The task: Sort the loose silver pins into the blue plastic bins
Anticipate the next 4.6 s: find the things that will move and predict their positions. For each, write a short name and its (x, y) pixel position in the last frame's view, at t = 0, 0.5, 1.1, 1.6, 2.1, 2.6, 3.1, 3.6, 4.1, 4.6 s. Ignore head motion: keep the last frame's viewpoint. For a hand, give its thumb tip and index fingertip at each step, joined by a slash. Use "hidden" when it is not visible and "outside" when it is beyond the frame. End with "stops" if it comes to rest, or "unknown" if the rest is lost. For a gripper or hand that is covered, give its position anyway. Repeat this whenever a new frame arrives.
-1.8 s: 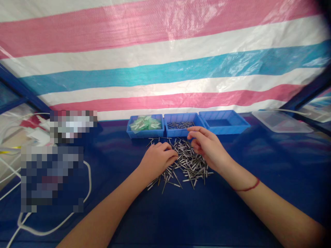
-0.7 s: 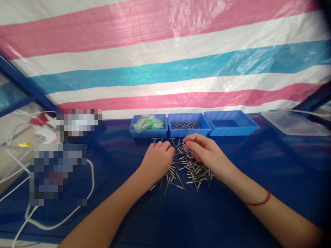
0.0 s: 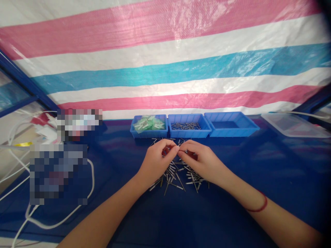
silver pin: (179, 149) (179, 145) (181, 148) (185, 133) hidden hidden hidden hidden hidden hidden
left hand: (178, 149)/(177, 149) (176, 148)/(177, 146) (179, 150)/(183, 152) (171, 142)/(172, 138) (180, 155)/(181, 153) (178, 154)/(178, 154) (175, 151)/(176, 151) (181, 153)/(180, 150) (182, 151)/(181, 153) (180, 153)/(177, 152)
right hand: (179, 153)/(177, 158) (181, 149)/(181, 149) (181, 151)/(186, 153) (186, 135)/(184, 131) (190, 134)/(190, 125) (185, 144)/(183, 138) (182, 150)/(179, 150) (182, 147)/(181, 150) (181, 149)/(180, 151) (183, 148)/(178, 147)

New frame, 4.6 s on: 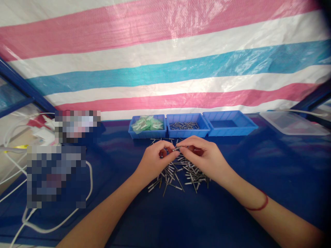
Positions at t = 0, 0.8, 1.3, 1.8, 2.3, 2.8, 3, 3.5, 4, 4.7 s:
silver pin: (177, 149) (193, 124) hidden hidden hidden hidden hidden hidden hidden hidden
silver pin: hidden hidden hidden (177, 147) (176, 149) (176, 147) (177, 146) (189, 125) hidden hidden
left hand: (178, 153)/(175, 153) (171, 153)/(174, 150) (174, 158)/(172, 159) (177, 151)/(177, 152) (180, 153)/(181, 154) (175, 150)/(175, 150) (175, 149)/(175, 151) (177, 154)/(180, 151) (169, 147)/(173, 144) (149, 136)/(153, 133)
right hand: (181, 149)/(176, 148) (198, 123)/(194, 128) (190, 137)/(185, 133) (179, 147)/(178, 149) (178, 149)/(178, 150) (180, 149)/(176, 148) (178, 149)/(176, 155) (197, 122)/(190, 125) (192, 133)/(190, 129) (194, 137)/(191, 133)

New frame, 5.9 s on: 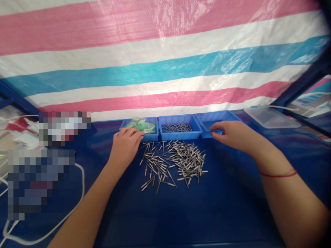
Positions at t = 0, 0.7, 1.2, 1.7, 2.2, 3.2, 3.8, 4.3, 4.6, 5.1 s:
silver pin: hidden hidden hidden hidden (168, 147) (178, 131) hidden hidden hidden hidden
left hand: (142, 137)/(145, 134) (171, 154)/(172, 152) (170, 153)/(167, 154) (165, 148)/(165, 149) (166, 147)/(166, 148) (165, 147)/(168, 140) (166, 157)/(170, 156) (175, 163)/(171, 164) (173, 160)/(169, 159) (174, 160)/(172, 160)
right hand: (212, 133)/(209, 131) (199, 130)/(199, 118) (182, 145)/(178, 137) (173, 152)/(171, 154) (171, 150)/(168, 154) (180, 133)/(179, 127) (184, 132)/(184, 124) (182, 134)/(182, 128) (183, 135)/(181, 129) (180, 137)/(179, 133)

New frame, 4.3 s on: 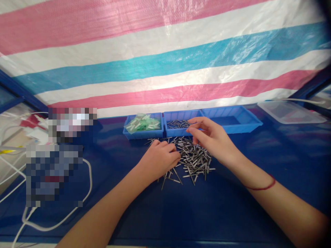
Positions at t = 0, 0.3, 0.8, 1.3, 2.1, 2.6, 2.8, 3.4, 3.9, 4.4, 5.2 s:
silver pin: hidden hidden hidden (175, 142) (176, 140) (176, 141) (176, 139) (195, 119) hidden hidden hidden
left hand: (181, 160)/(177, 160) (179, 156)/(174, 156) (180, 156)/(177, 156) (172, 144)/(173, 147) (178, 146)/(178, 146) (177, 146)/(178, 145) (174, 143)/(174, 144) (180, 154)/(181, 154) (180, 157)/(185, 155) (181, 154)/(178, 153) (173, 144)/(175, 144)
right hand: (189, 130)/(188, 124) (189, 130)/(188, 125) (186, 132)/(185, 128) (179, 144)/(177, 141) (179, 141)/(176, 139) (179, 143)/(174, 140) (179, 142)/(173, 140) (200, 116)/(197, 123) (198, 122)/(193, 123) (196, 124)/(191, 125) (176, 141)/(177, 145)

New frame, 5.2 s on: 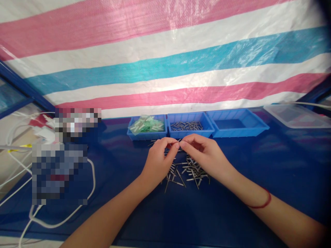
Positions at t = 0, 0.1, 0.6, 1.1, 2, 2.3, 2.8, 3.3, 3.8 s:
left hand: (177, 146)/(179, 146) (178, 146)/(180, 144) (182, 150)/(182, 151) (176, 144)/(176, 143) (196, 172)/(200, 165) (189, 166)/(188, 161) (178, 153)/(177, 153) (193, 166)/(192, 163) (191, 163)/(184, 162)
right hand: (181, 143)/(181, 147) (182, 143)/(181, 146) (181, 147)/(176, 146) (181, 145)/(177, 146) (196, 128)/(192, 127) (197, 128)/(193, 129) (198, 130)/(193, 130) (193, 135)/(187, 137) (191, 137)/(185, 138)

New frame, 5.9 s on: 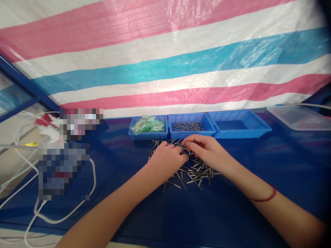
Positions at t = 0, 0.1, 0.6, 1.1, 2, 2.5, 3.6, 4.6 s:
silver pin: hidden hidden (182, 141) (179, 144) (179, 141) (198, 120) hidden hidden
left hand: (182, 159)/(182, 161) (182, 159)/(182, 161) (181, 143)/(182, 144) (183, 147)/(183, 147) (179, 145)/(178, 142) (177, 145)/(177, 135) (183, 153)/(180, 153) (183, 144)/(184, 143)
right hand: (186, 143)/(181, 147) (186, 144)/(181, 147) (183, 143)/(182, 145) (181, 146)/(180, 145) (181, 145)/(175, 146) (202, 120)/(199, 122) (188, 141)/(183, 142) (188, 141)/(188, 140)

